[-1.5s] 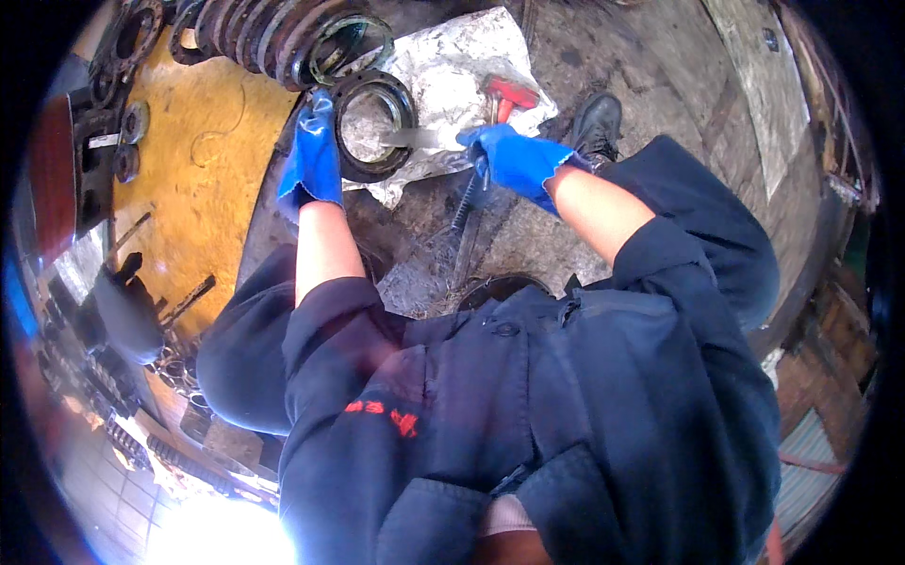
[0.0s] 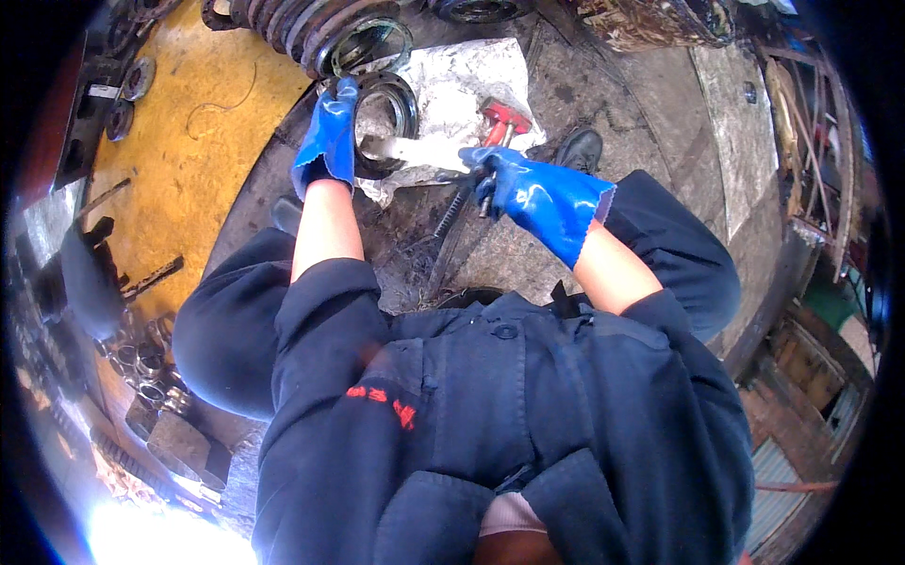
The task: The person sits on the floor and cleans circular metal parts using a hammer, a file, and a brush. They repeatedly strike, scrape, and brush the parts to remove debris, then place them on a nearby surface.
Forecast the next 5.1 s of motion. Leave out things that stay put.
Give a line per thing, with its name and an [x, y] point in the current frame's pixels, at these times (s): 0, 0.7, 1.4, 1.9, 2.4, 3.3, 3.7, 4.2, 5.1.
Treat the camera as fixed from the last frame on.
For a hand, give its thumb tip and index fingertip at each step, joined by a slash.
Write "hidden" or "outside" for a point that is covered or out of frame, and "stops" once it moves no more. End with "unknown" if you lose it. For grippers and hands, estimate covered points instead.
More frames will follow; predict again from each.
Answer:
dark metal flange with bolt holes: [379, 124] [376, 125] hidden hidden [374, 123] [390, 130] [399, 138] [433, 147] [276, 143]
flat metal scraper blade with steel punch: [427, 153] [433, 176] [456, 114] [429, 85] [436, 106] [687, 22] [638, 18] outside [557, 21]
right hand: [460, 150]/[465, 160] [462, 181]/[467, 188] [494, 117]/[490, 121] [461, 84]/[458, 92] [473, 111]/[471, 111] [693, 37]/[694, 47] [679, 67]/[667, 43] [598, 56]/[591, 31] [604, 76]/[597, 51]

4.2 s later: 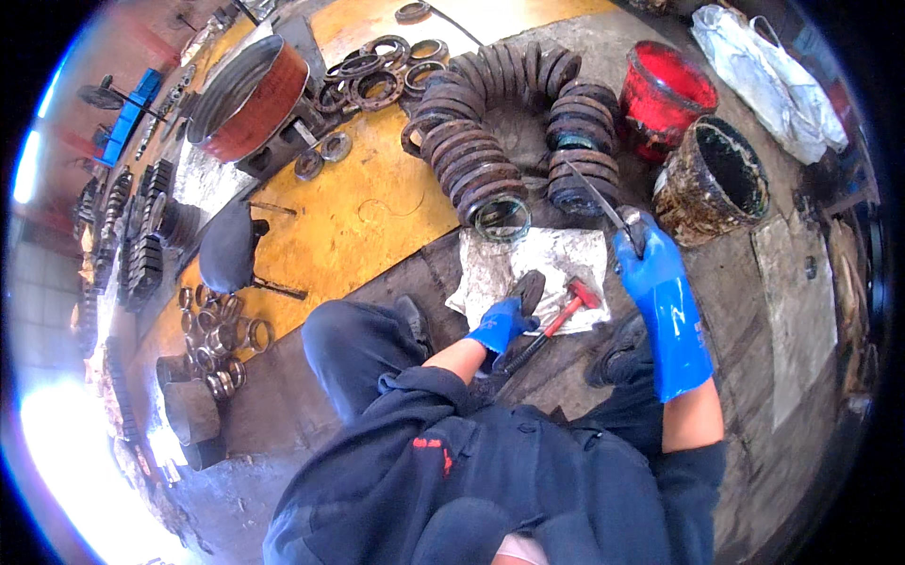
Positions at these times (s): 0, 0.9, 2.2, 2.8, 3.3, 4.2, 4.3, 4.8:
dark metal flange with bolt holes: [525, 297] [429, 249] [373, 182] stops
flat metal scraper blade with steel punch: [598, 196] [601, 216] [582, 243] [628, 196] [695, 178] [701, 187] [693, 179] [701, 184]
left hand: [537, 324]/[520, 310] [422, 235]/[414, 227] [380, 191]/[380, 192] [451, 207]/[446, 201] [548, 300]/[529, 289] [511, 226]/[514, 217] [510, 229]/[514, 221] [509, 233]/[500, 223]
right hand: [620, 238]/[623, 223] [622, 251]/[624, 236] [609, 269]/[611, 252] [684, 223]/[658, 225] [743, 228]/[706, 206] [728, 230]/[699, 217] [724, 228]/[696, 215] [733, 227]/[698, 211]

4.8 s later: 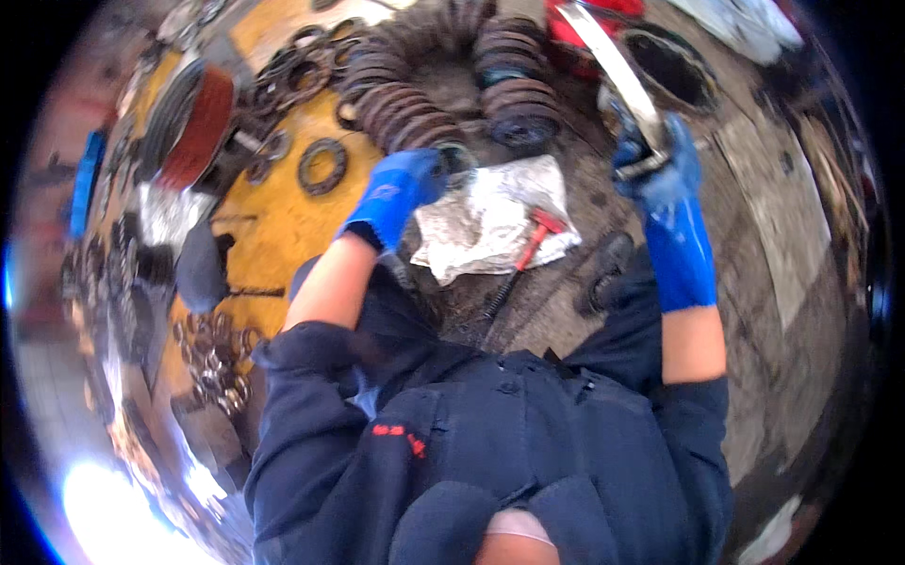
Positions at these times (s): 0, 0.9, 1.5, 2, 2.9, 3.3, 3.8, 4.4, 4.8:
flat metal scraper blade with steel punch: [622, 78] [551, 167] [512, 144] [494, 161] [545, 103] [482, 140] [461, 136] [450, 146] [457, 140]
thin greasy metal ring: [452, 165] [452, 165] [452, 165] [432, 167] [438, 92] [440, 80] [419, 74] [410, 76] [409, 81]
left hand: [442, 177]/[433, 170] [413, 207]/[410, 200] [450, 195]/[448, 185] [460, 171]/[461, 167] [407, 96]/[427, 93] [417, 100]/[433, 95] [401, 101]/[417, 95] stops
right hand: [669, 113]/[627, 106] [579, 161]/[561, 170] [508, 154]/[518, 149] [500, 172]/[504, 165] [601, 121]/[575, 120] [532, 141]/[521, 150] [500, 139]/[500, 148] [470, 175]/[476, 166] [483, 187]/[483, 153]

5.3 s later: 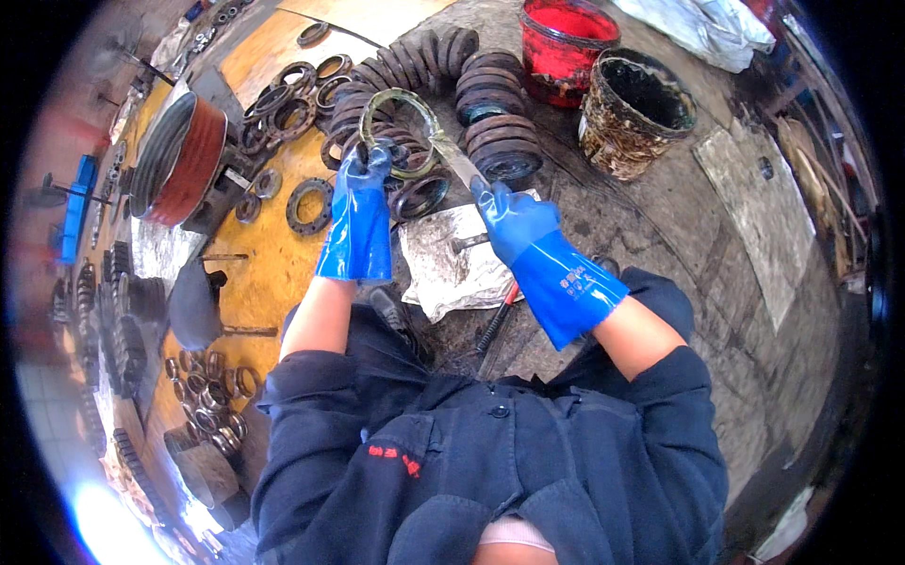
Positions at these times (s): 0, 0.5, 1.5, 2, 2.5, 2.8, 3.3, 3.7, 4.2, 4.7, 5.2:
flat metal scraper blade with steel punch: [457, 161] [483, 175] [462, 213] [580, 108] [649, 141] [592, 114] [442, 195] [447, 201] [472, 184] [483, 168] [487, 178]
thin greasy metal ring: [400, 134] [418, 172] [420, 248] [430, 205] [439, 200] [430, 174] [416, 203] [420, 217] [412, 220] [403, 197] [392, 175]
left hand: [390, 151]/[400, 142] [384, 168]/[400, 167] [398, 214]/[406, 216] [428, 221]/[420, 208] [423, 195]/[418, 185] [409, 166]/[418, 161] [405, 183]/[407, 181] [417, 192]/[416, 194] [414, 192]/[415, 193] [373, 167]/[380, 164] [354, 156]/[366, 149]
right hand: [499, 214]/[479, 181] [541, 227]/[506, 194] [544, 251]/[502, 229] [607, 136]/[598, 132] [660, 164]/[649, 151] [634, 130]/[610, 133] [510, 238]/[477, 207] [504, 236]/[480, 209] [524, 199]/[505, 180] [527, 180]/[522, 176] [526, 176]/[521, 187]

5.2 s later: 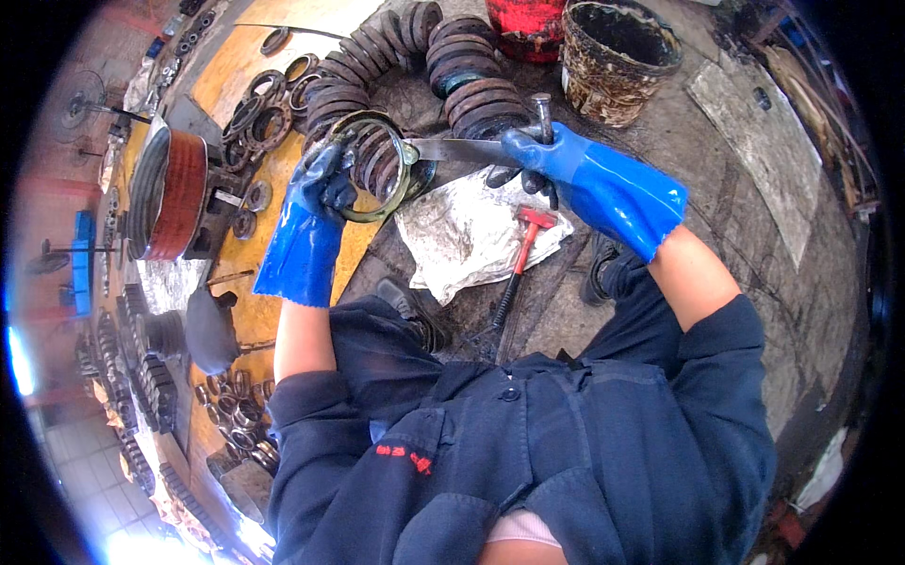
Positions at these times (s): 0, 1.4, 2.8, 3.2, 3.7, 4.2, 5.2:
flat metal scraper blade with steel punch: [464, 150] [479, 101] [436, 163] [447, 113] [408, 120] [446, 127] [423, 153]
thin greasy metal ring: [366, 165] [334, 128] hidden [369, 124] [377, 149] [332, 124] hidden
left hand: [320, 155]/[333, 145] [289, 136]/[305, 116] unknown
right hand: [505, 140]/[504, 152] [557, 115]/[529, 137] [475, 164]/[469, 176] [474, 127]/[474, 129] [453, 146]/[447, 143] [506, 141]/[500, 153] [483, 161]/[470, 178]

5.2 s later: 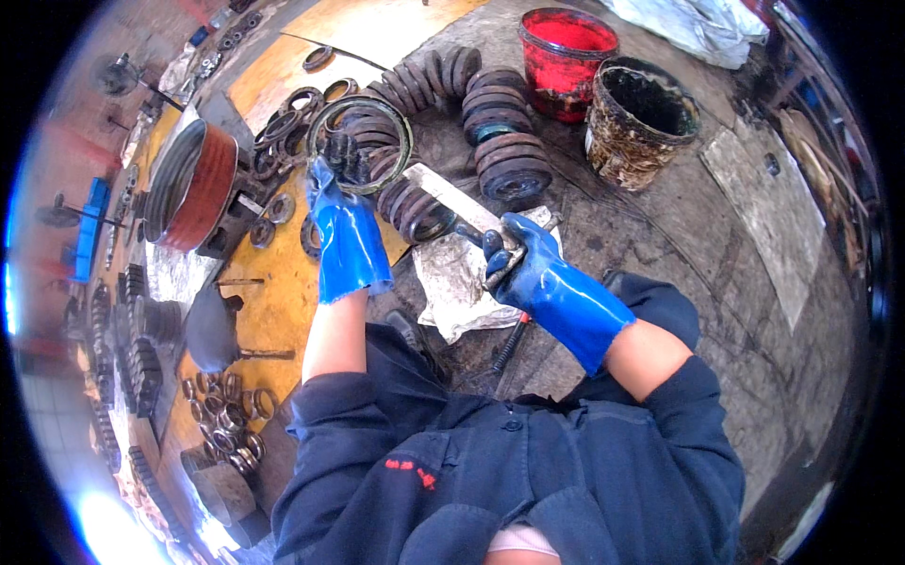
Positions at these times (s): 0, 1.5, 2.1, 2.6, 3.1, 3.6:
flat metal scraper blade with steel punch: [457, 199] [487, 173] [568, 131] [644, 136] [527, 179] [487, 168]
thin greasy metal ring: hidden [418, 181] [430, 214] [419, 208] [427, 182] [444, 153]
right hand: [510, 214]/[496, 227] [546, 187]/[530, 194] [612, 144]/[594, 148] [651, 150]/[659, 151] [586, 185]/[570, 190] [541, 178]/[523, 189]

